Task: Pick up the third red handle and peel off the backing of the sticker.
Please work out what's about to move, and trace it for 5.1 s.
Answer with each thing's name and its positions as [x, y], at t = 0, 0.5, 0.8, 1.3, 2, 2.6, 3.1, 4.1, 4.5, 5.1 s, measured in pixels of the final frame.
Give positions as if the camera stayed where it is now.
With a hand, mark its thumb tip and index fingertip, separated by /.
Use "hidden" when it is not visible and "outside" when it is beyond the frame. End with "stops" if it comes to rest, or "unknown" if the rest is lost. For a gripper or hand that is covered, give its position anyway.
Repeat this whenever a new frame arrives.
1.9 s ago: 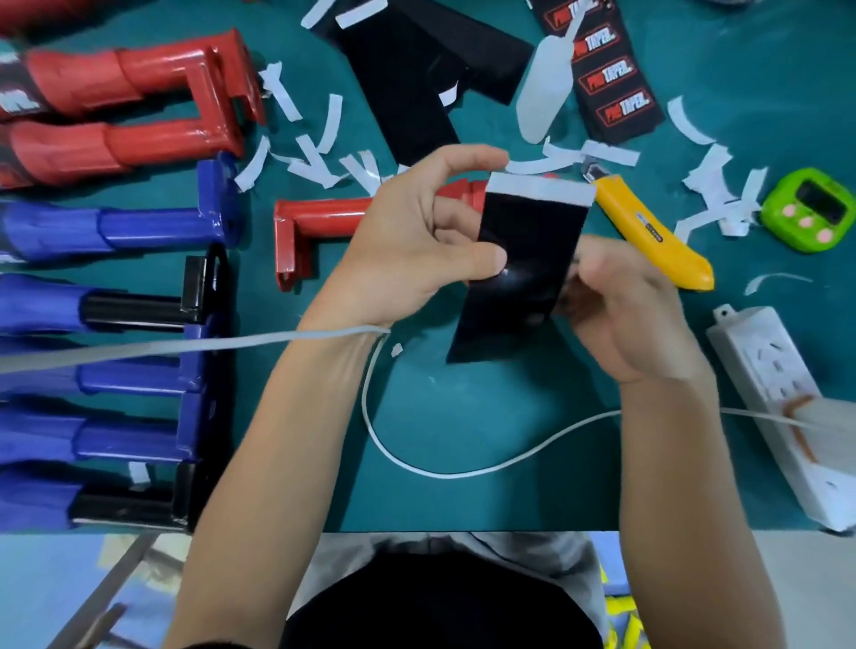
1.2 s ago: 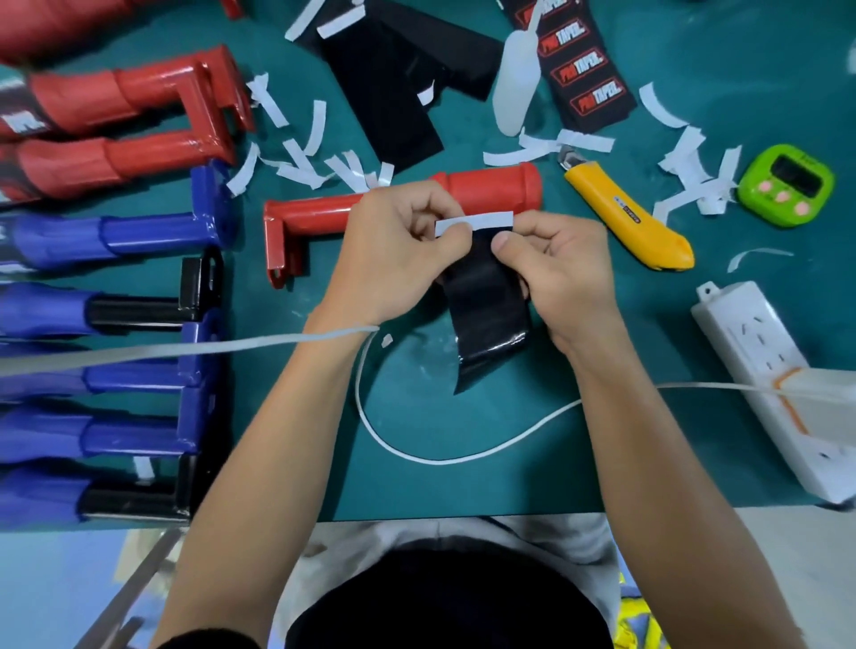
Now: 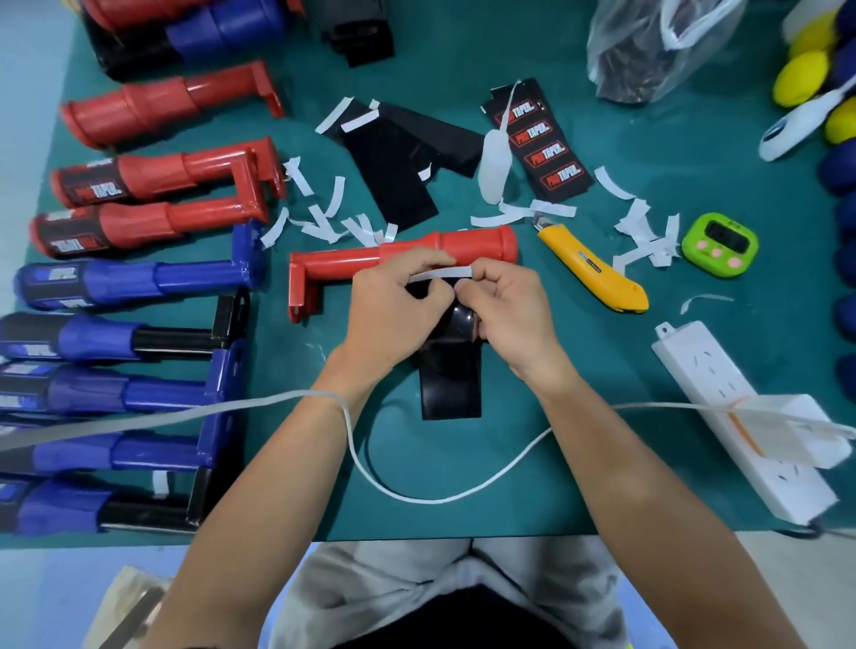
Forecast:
white backing paper strip: [441, 274] [460, 273] [460, 281] [454, 285] [452, 282] stops
left hand: [434, 286]/[452, 270] [439, 268]/[446, 265] [449, 275]/[448, 273] [440, 277]/[438, 286] [433, 274]/[434, 288] [435, 279]/[438, 284] [431, 283]/[436, 287] [434, 279]/[445, 279] [431, 280]/[440, 283] [437, 284]/[449, 279]
right hand: [458, 285]/[460, 302] [461, 285]/[455, 301] [462, 298]/[465, 313] [463, 299]/[459, 319] [462, 299]/[456, 316] [461, 296]/[454, 317] [463, 297]/[453, 313] [464, 295]/[459, 315] [463, 299]/[477, 322] [462, 297]/[467, 321]

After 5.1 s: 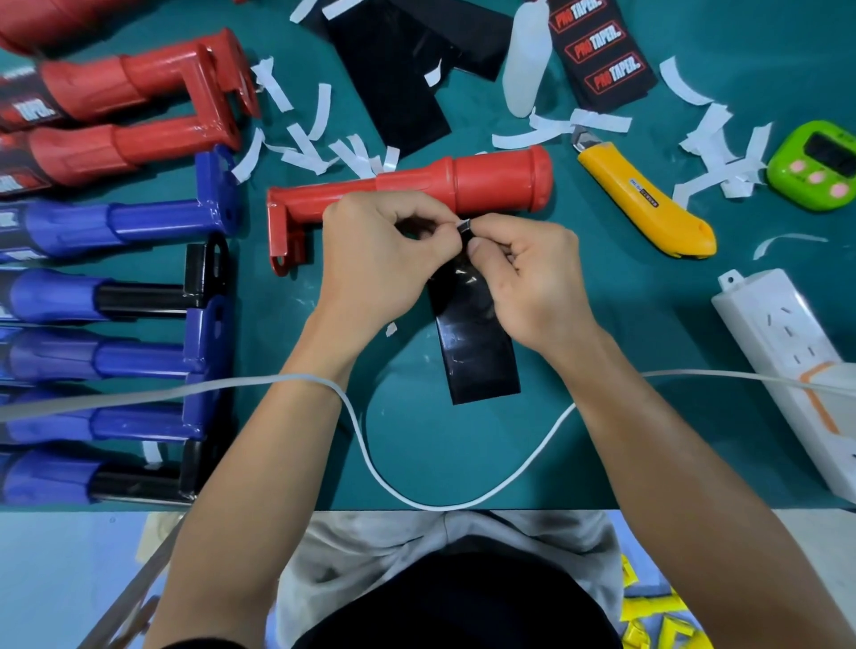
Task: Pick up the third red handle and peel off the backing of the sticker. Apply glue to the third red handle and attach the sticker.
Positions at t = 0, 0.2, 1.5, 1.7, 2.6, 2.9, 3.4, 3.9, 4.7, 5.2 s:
black ProTaper sticker: [473, 318] [475, 306] [486, 334] stops
translucent white glue bottle: [527, 58] [527, 58] [554, 29] [632, 95] [622, 127] [665, 97] [638, 75] [603, 97] [595, 104] [592, 105]
white backing paper strip: [461, 225] [429, 202] [296, 90] stops
left hand: [450, 226]/[464, 220] [421, 204]/[429, 196] [432, 209]/[426, 154] [442, 208]/[428, 152] [443, 200]/[429, 148] [448, 189]/[433, 137] stops
right hand: [480, 242]/[486, 271] [484, 237]/[506, 267] [558, 63]/[558, 3] [626, 135]/[647, 42] [605, 143]/[601, 132] [598, 138]/[602, 126] [585, 63]/[587, 60] [550, 91]/[549, 109] [543, 82]/[542, 128] [535, 98]/[537, 138]

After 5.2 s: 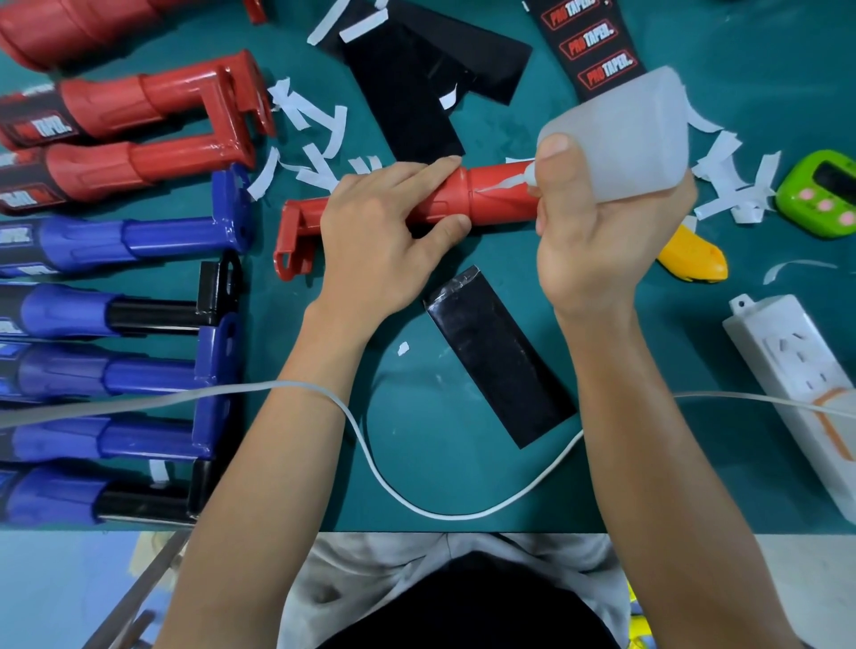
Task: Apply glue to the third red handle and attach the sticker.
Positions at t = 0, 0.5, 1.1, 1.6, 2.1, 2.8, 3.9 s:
translucent white glue bottle: [615, 139] [613, 139] [615, 142] [630, 137] [662, 133] [709, 130] hidden
right hand: [555, 128]/[554, 164] [553, 130]/[560, 159] [559, 138]/[559, 159] [571, 135]/[576, 156] [604, 127]/[612, 150] [628, 122]/[640, 131] unknown

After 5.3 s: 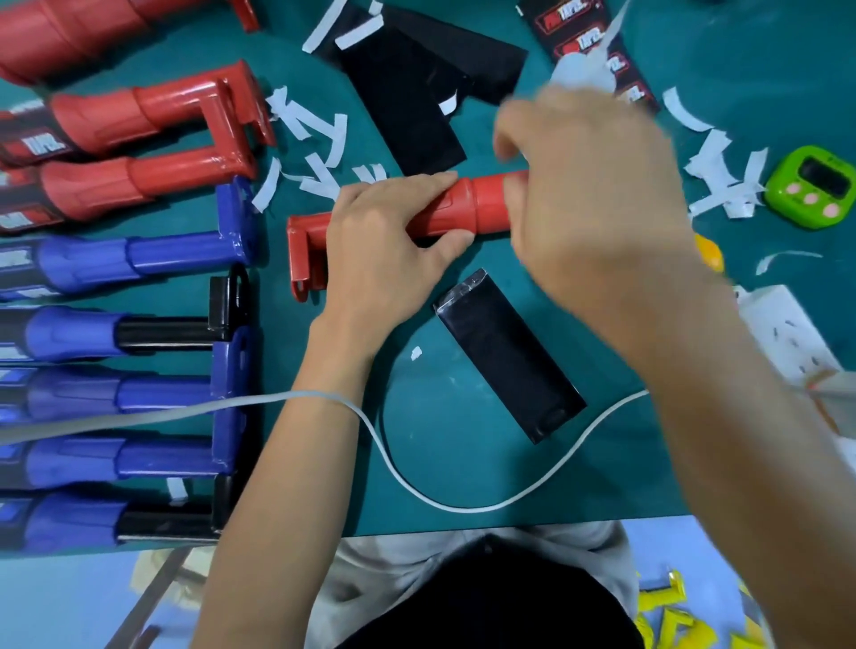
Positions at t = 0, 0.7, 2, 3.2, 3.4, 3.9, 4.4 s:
black ProTaper sticker: [508, 355] [535, 314] [519, 293] stops

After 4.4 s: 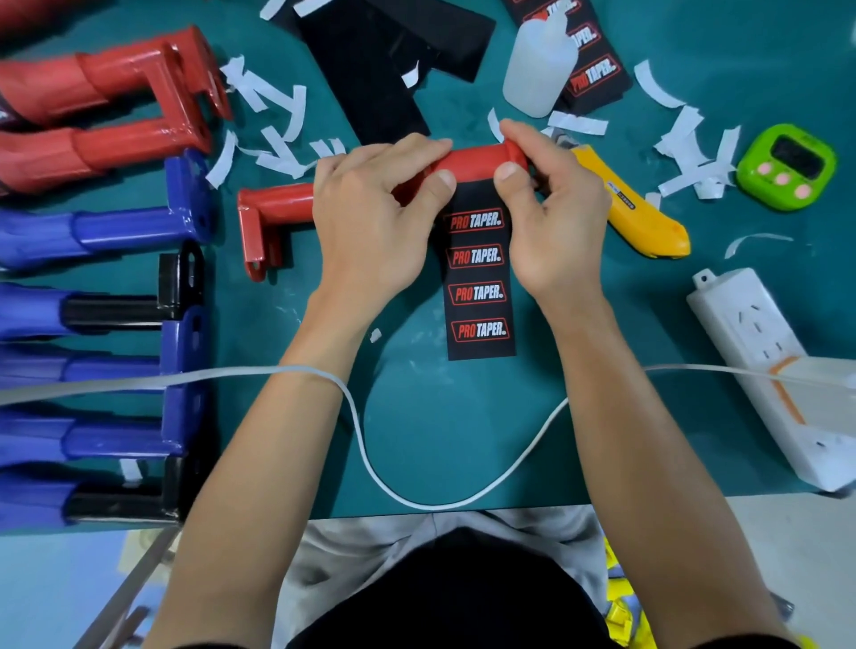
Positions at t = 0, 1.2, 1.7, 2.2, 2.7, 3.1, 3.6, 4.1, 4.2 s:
black ProTaper sticker: [477, 268] [472, 264] [473, 264] [470, 259] [474, 203] [495, 158] [485, 112] [483, 173] [473, 169]
red plastic handle: [388, 186] [383, 183] [388, 183] [385, 180] [385, 156] [407, 181] [442, 215] [456, 264] [451, 261]
left hand: [442, 168]/[447, 140] [412, 147]/[433, 129] [376, 159]/[366, 139] [429, 208]/[406, 137] [426, 182]/[380, 115] [442, 190]/[419, 151] [431, 160]/[506, 257] [487, 199]/[493, 208] [463, 195]/[480, 220]
right hand: [506, 164]/[509, 126] [493, 173]/[498, 134] [494, 178]/[497, 138] [470, 225]/[503, 245] [496, 216]/[503, 209] [515, 177]/[521, 159] [523, 54]/[480, 73] [439, 95]/[468, 144] [432, 84]/[478, 151]

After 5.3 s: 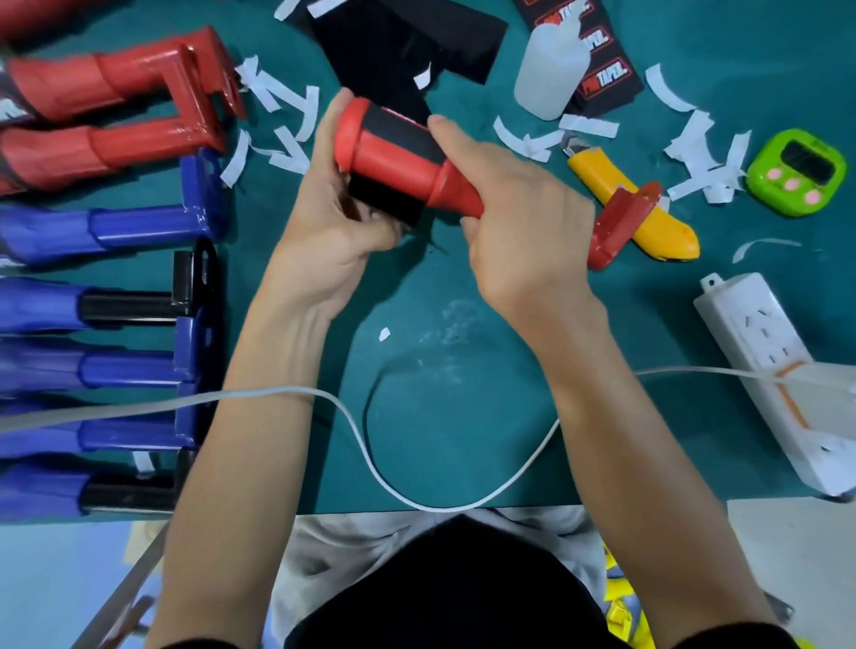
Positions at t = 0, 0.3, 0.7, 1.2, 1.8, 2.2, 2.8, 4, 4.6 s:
black ProTaper sticker: [399, 141] [407, 150] [423, 154] [429, 205] [431, 208] [421, 216] [419, 216] [420, 226] [421, 214]
red plastic handle: [484, 191] [497, 198] [510, 194] [512, 200] [511, 202] [512, 211] [515, 207] [520, 208] [522, 211]
yellow utility knife: [631, 202] [631, 202] [655, 182] [671, 175] stops
left hand: [398, 249]/[376, 131] [384, 252]/[371, 141] [413, 226]/[386, 218] [420, 223]/[401, 220] [413, 212]/[398, 199] [418, 228]/[415, 187] [417, 244]/[418, 187] [449, 244]/[433, 197] [420, 236]/[432, 184]
right hand: [487, 211]/[441, 101] [501, 212]/[453, 120] [518, 214]/[465, 122] [447, 249]/[446, 162] [457, 205]/[464, 204] [460, 217]/[467, 218] [456, 220]/[464, 213] [445, 231]/[459, 240] [444, 220]/[458, 229]

